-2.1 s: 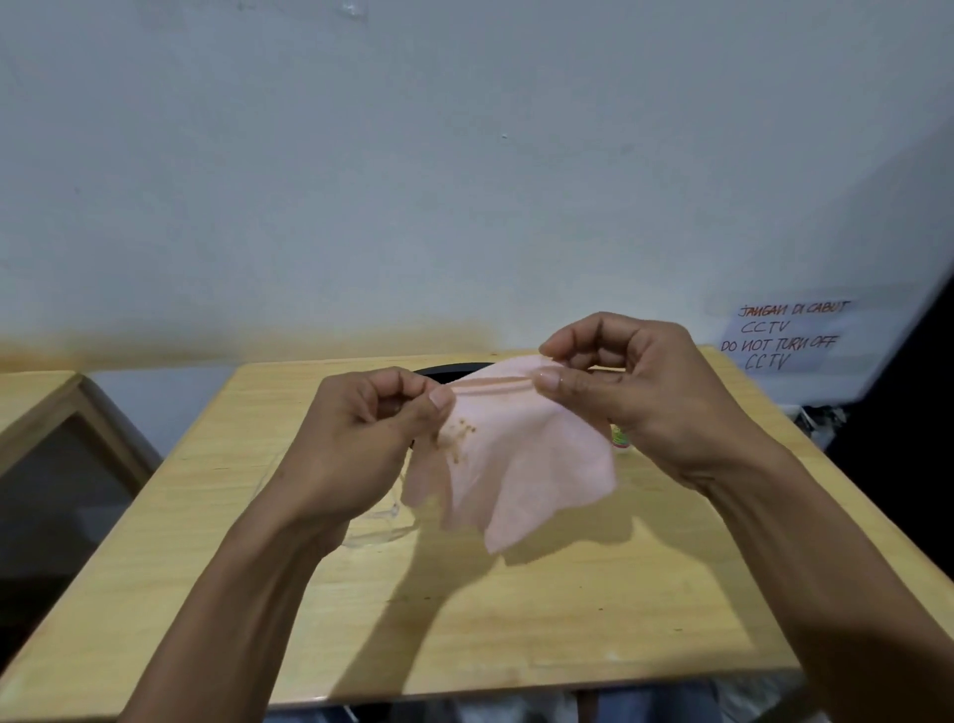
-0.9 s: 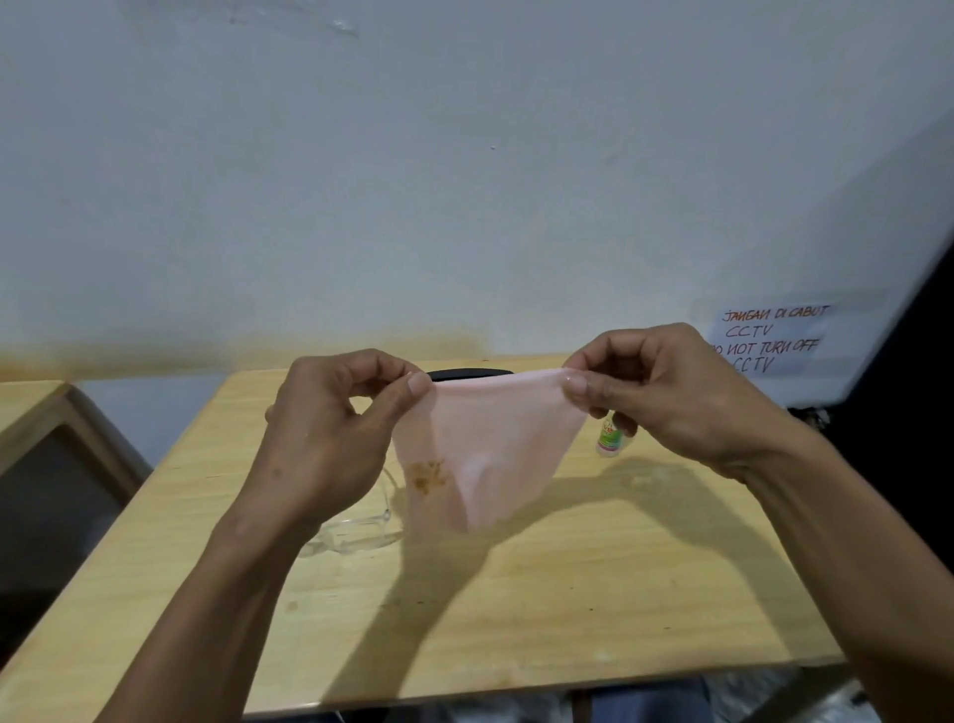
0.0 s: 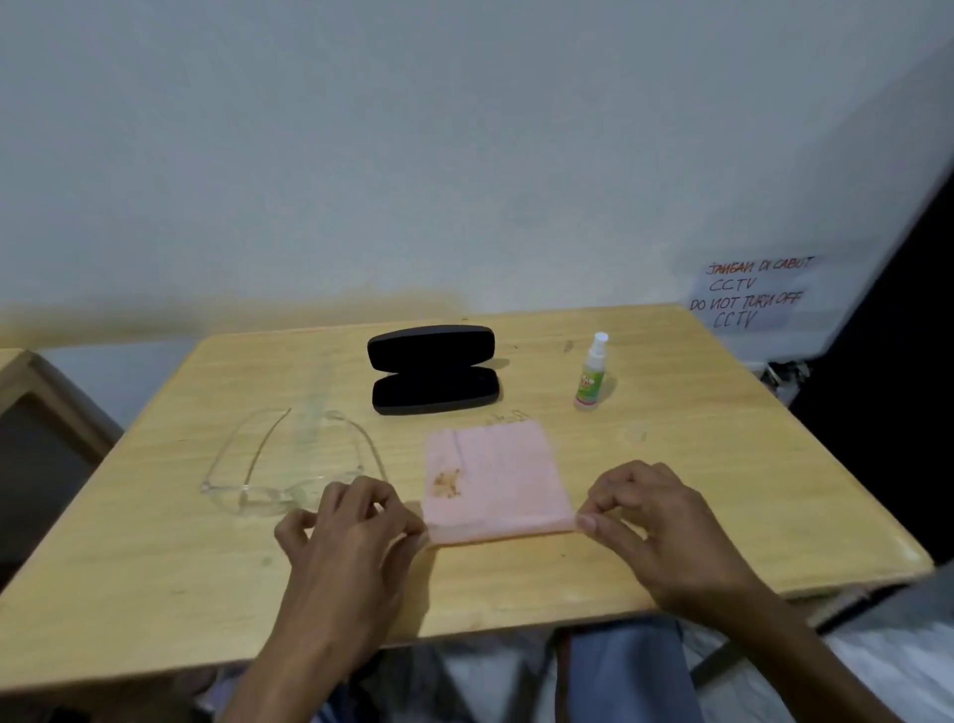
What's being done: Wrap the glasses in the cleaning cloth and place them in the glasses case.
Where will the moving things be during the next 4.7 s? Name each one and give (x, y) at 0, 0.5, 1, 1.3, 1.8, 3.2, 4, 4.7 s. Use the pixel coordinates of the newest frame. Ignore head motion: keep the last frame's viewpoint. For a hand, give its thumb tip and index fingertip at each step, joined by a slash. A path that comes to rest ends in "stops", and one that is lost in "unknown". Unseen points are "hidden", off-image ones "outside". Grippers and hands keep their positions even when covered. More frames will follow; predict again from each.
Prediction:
pink cleaning cloth: (495, 480) (496, 499) (495, 507) stops
clear-framed glasses: (286, 489) (286, 489) (286, 489) (286, 489) (253, 494) (489, 482) stops
left hand: (421, 547)/(422, 547) (436, 584)/(434, 582) (365, 503)/(357, 487) (205, 434)/(198, 442) (226, 451)/(226, 472) (421, 492)/(421, 490) (388, 453)/(391, 448) (430, 438)/(430, 444)
right hand: (584, 523)/(586, 529) (584, 560)/(582, 561) (515, 487)/(514, 494) (377, 429)/(385, 453) (345, 435)/(362, 464) (559, 477)/(560, 472) (574, 428)/(570, 429) (534, 420)/(535, 429)

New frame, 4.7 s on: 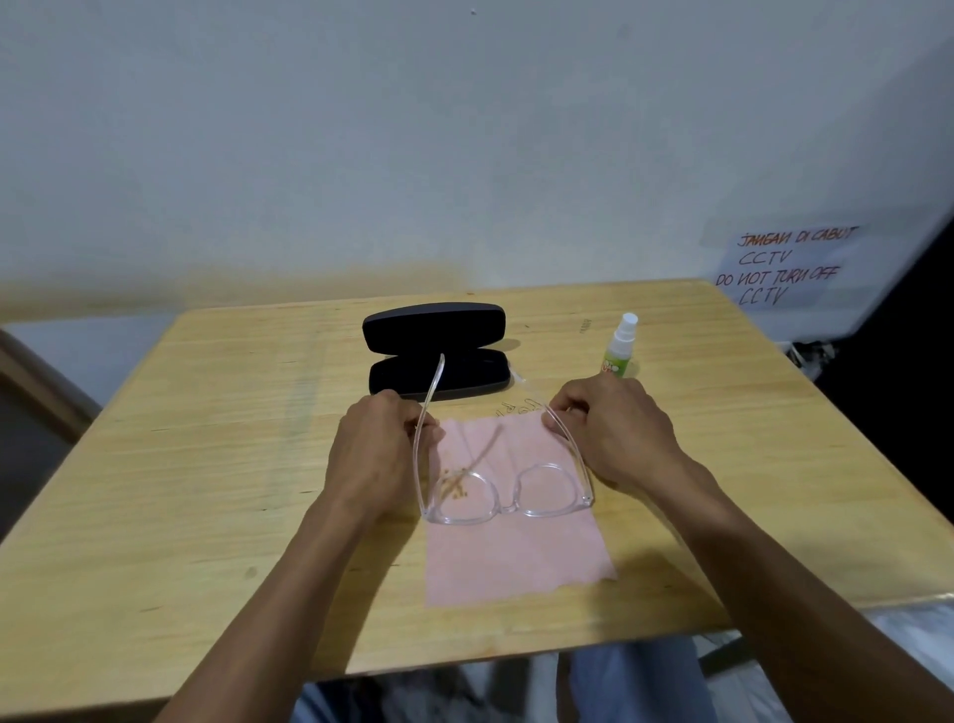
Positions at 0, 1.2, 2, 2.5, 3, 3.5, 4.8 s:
pink cleaning cloth: (511, 510) (515, 532) (512, 516) (515, 495) (514, 493) (507, 494) (506, 490)
left hand: (433, 429)/(434, 436) (392, 468)/(391, 497) (443, 538)/(441, 543) (422, 470)/(422, 504) (430, 471)/(440, 488) (434, 476)/(434, 491) (452, 490)/(457, 464)
right hand: (549, 411)/(551, 421) (618, 460)/(617, 470) (591, 538)/(597, 540) (589, 464)/(596, 491) (584, 472)/(579, 480) (582, 471)/(576, 457) (573, 492)/(562, 463)

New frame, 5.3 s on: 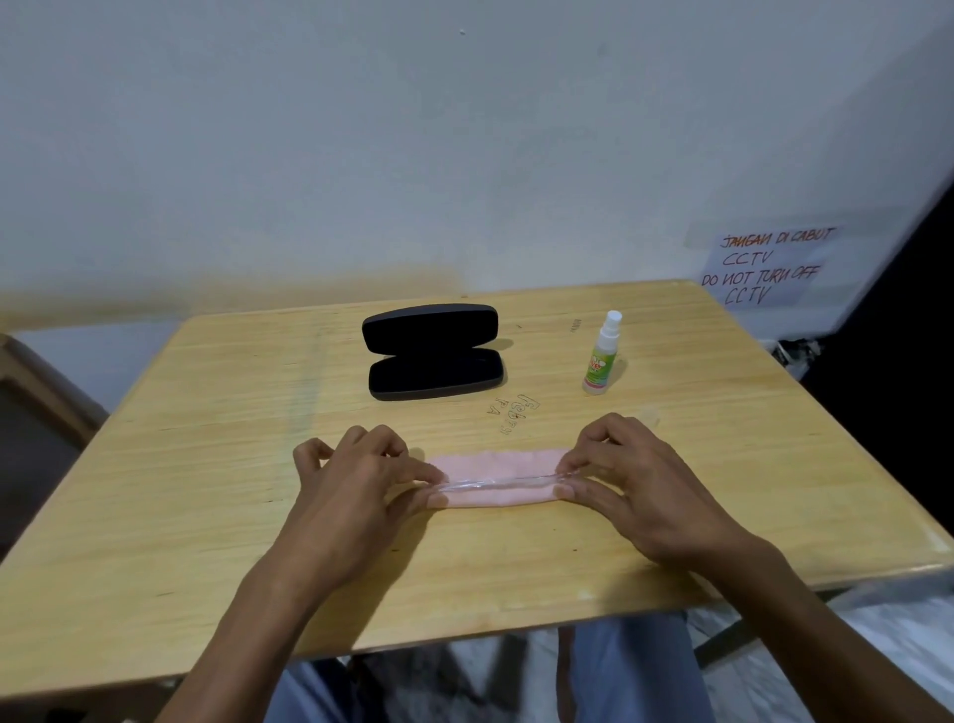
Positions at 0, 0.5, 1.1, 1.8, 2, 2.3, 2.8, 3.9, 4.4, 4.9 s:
pink cleaning cloth: (499, 479) (481, 446) (434, 367) (435, 370) (436, 372) (434, 371) (436, 372) (436, 372) (436, 372) hidden
clear-framed glasses: (499, 482) (480, 448) (433, 362) (435, 373) (435, 375) (434, 371) (433, 370) (433, 370) (433, 370) hidden
left hand: (448, 489)/(451, 465) (430, 455)/(429, 449) (390, 360)/(392, 362) (394, 367)/(392, 374) (391, 368)/(387, 372) (391, 368)/(386, 359) (369, 305)/(367, 318) (376, 322)/(374, 335) (371, 342)/(377, 344) (372, 361)/(376, 351)
right hand: (559, 487)/(557, 471) (541, 448)/(542, 443) (480, 360)/(483, 362) (484, 368)/(482, 363) (485, 369)/(483, 364) (482, 368)/(484, 354) (484, 291)/(483, 308) (478, 316)/(484, 329) (486, 333)/(483, 334) (491, 353)/(489, 335)

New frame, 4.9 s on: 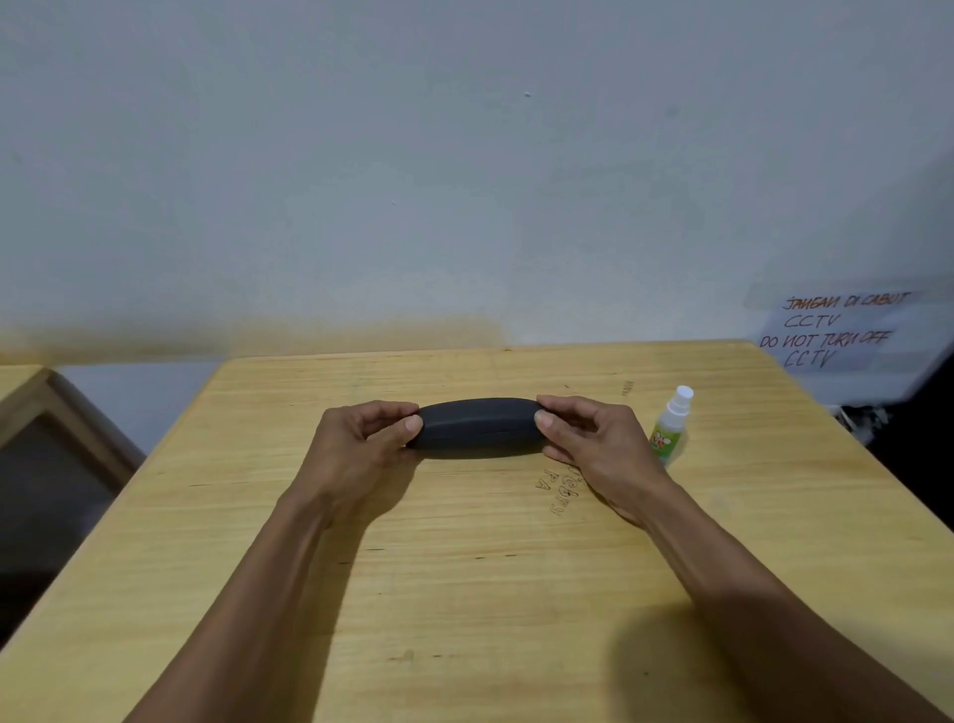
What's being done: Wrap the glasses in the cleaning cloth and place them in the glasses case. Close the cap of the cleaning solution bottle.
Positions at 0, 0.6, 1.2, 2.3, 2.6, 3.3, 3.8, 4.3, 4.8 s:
black glasses case: (477, 426) (479, 439) (466, 392) (456, 350) stops
small spray bottle with green label: (669, 426) (669, 426) (669, 426) (669, 426) (669, 426) (669, 426) (688, 443) (686, 464) (687, 432)
small clear bottle cap: (717, 507) (717, 507) (717, 507) (717, 507) (717, 507) (722, 503) (755, 398) (709, 422) (710, 397)
left hand: (415, 425)/(419, 413) (425, 450)/(418, 413) (420, 410)/(404, 370) (415, 363)/(401, 336) (430, 397)/(410, 363) (700, 438)/(651, 401) (706, 455)/(703, 440) (703, 469)/(699, 454) (706, 459)/(680, 419)
right hand: (542, 422)/(539, 400) (533, 450)/(541, 410) (508, 406)/(524, 364) (495, 359)/(512, 326) (516, 399)/(522, 365) (714, 510)/(712, 484) (747, 405)/(747, 389) (707, 427)/(703, 410) (698, 419)/(710, 381)

